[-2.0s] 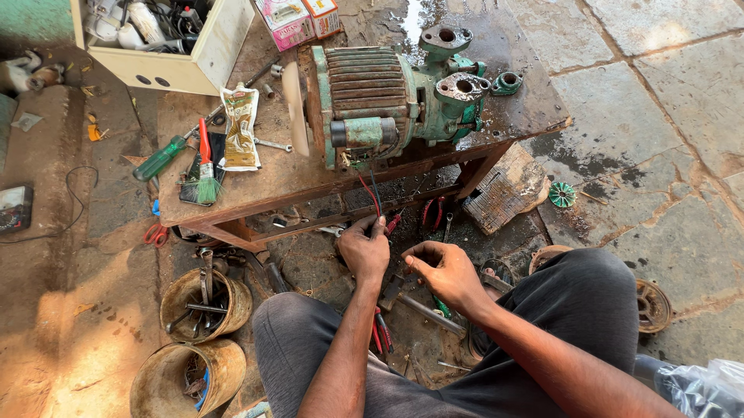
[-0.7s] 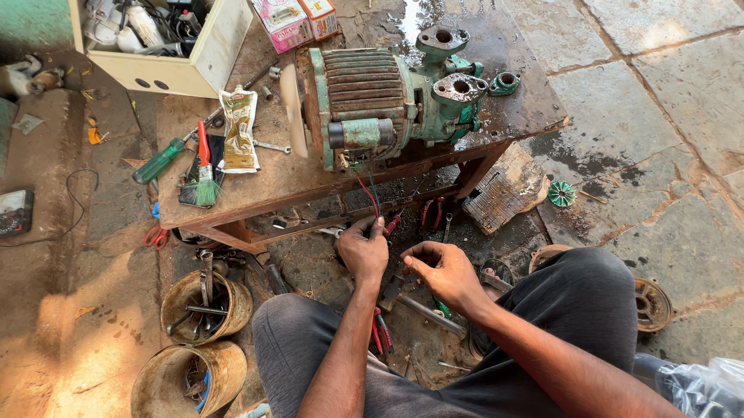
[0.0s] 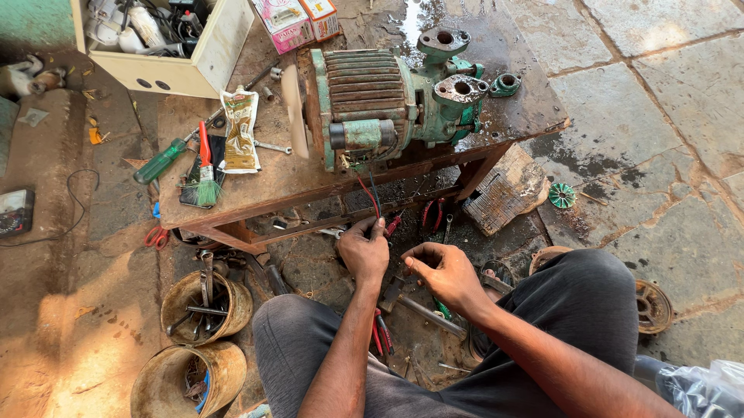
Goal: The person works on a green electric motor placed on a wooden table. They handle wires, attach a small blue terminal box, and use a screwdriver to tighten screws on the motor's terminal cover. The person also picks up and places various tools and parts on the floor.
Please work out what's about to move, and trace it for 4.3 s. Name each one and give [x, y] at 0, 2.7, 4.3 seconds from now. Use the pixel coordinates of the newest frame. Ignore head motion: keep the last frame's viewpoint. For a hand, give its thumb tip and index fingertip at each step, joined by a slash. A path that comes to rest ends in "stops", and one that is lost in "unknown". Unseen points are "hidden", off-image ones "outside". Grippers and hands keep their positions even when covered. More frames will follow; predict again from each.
right hand: [408, 261]/[407, 258] outside/[414, 8] [386, 12]/outside

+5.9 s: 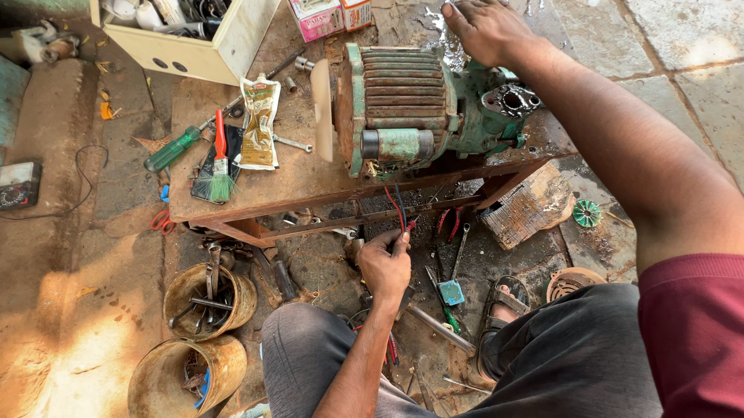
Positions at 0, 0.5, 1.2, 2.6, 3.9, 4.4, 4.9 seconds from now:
right hand: [449, 8]/outside [447, 13]/[463, 38] [445, 16]/[468, 41] outside/[473, 1] [452, 8]/[462, 3] [455, 9]/[458, 11] [470, 3]/[456, 6]

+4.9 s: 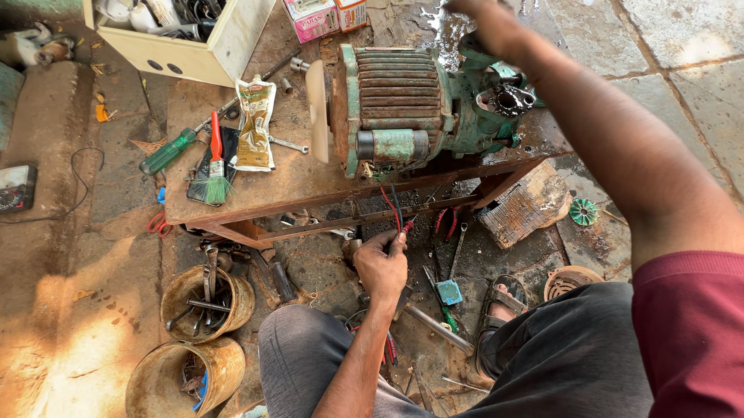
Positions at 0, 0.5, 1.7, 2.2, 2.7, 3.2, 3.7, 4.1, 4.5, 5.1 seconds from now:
right hand: [463, 3]/[449, 6] outside [458, 0]/[450, 16] [452, 7]/[462, 8] [452, 7]/[462, 10] [451, 9]/[457, 8] outside/[447, 14] [447, 10]/[449, 6] [446, 13]/[452, 20] [439, 22]/[453, 17]

